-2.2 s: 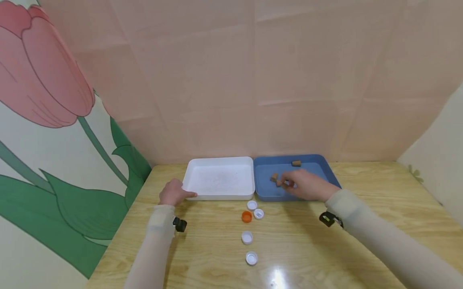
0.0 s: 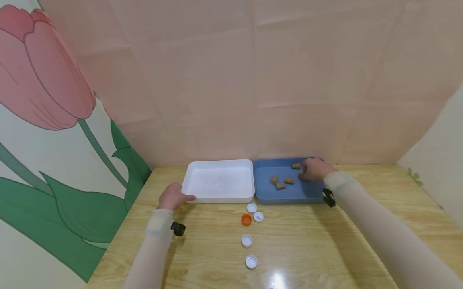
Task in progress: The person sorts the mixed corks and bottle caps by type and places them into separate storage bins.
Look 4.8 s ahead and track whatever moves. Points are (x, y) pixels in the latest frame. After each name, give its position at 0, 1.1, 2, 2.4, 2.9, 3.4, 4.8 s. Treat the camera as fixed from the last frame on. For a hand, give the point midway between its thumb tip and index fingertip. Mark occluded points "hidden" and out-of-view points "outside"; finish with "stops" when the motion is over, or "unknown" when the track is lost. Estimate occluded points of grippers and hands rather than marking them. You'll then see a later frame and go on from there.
white bottle cap: (251, 262) (251, 262) (251, 262) (251, 262) (251, 262) (252, 263) (238, 217)
left hand: (197, 198) (196, 198) (214, 204) (249, 237) (263, 262) (262, 269) (250, 217)
right hand: (310, 175) (335, 177) (340, 186) (340, 185) (340, 185) (340, 186) (344, 184)

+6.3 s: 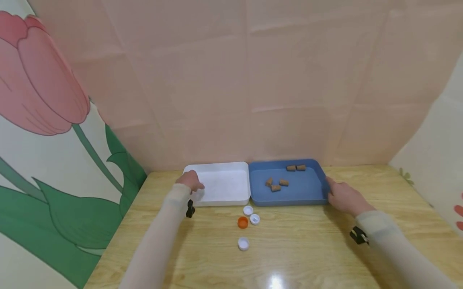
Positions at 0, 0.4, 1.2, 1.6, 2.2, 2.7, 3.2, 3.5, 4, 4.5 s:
white bottle cap: (243, 243) (243, 243) (243, 243) (243, 243) (243, 245) (249, 246) (252, 247) (253, 245) (253, 247) (249, 236)
orange bottle cap: (242, 222) (242, 222) (242, 222) (242, 222) (246, 225) (251, 230) stops
left hand: (209, 188) (209, 187) (208, 184) (223, 184) (254, 235) (259, 241) (259, 252) (262, 247) (263, 248) (259, 239)

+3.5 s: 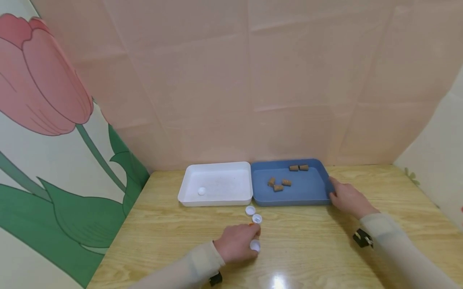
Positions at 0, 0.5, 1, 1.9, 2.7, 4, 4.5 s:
white bottle cap: (255, 246) (255, 247) (250, 236) (227, 198) hidden hidden hidden
left hand: (264, 247) (265, 249) (261, 239) (238, 202) (218, 185) (200, 184) (201, 185)

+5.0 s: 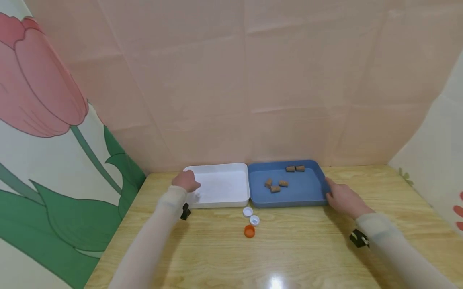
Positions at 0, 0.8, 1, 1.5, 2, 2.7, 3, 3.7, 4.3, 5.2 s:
orange bottle cap: (250, 231) (250, 231) (250, 231) (250, 230) (252, 234) (254, 238) (251, 234) (242, 215) (228, 198) (209, 182)

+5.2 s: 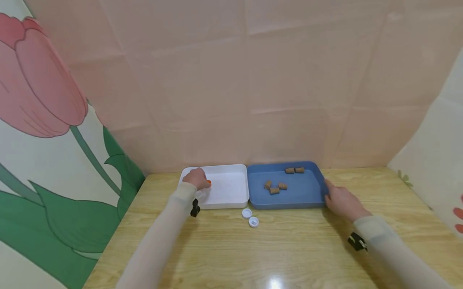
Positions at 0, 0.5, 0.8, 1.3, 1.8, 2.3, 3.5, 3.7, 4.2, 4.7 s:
orange bottle cap: (208, 183) (202, 184) stops
white bottle cap: (247, 214) (247, 214) (247, 214) (247, 214) (247, 214) (247, 214) (247, 214) (247, 214) (246, 220) (245, 224)
left hand: (215, 186) (208, 185) (207, 186) (207, 186) (214, 182) (237, 192) (256, 216) (256, 217) (253, 223) (251, 227)

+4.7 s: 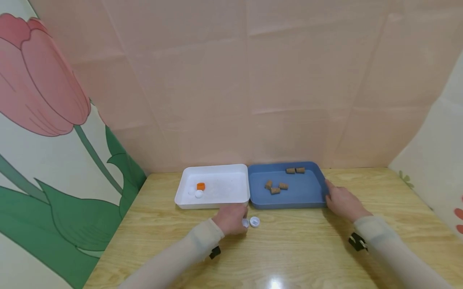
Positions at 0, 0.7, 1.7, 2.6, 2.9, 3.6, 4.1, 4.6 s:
white bottle cap: (245, 223) (244, 221) (227, 193) (211, 189) (206, 188) (206, 189) (206, 190) hidden
left hand: (251, 226) (252, 227) (236, 195) (215, 185) (215, 185) (214, 186) (213, 186) (220, 184)

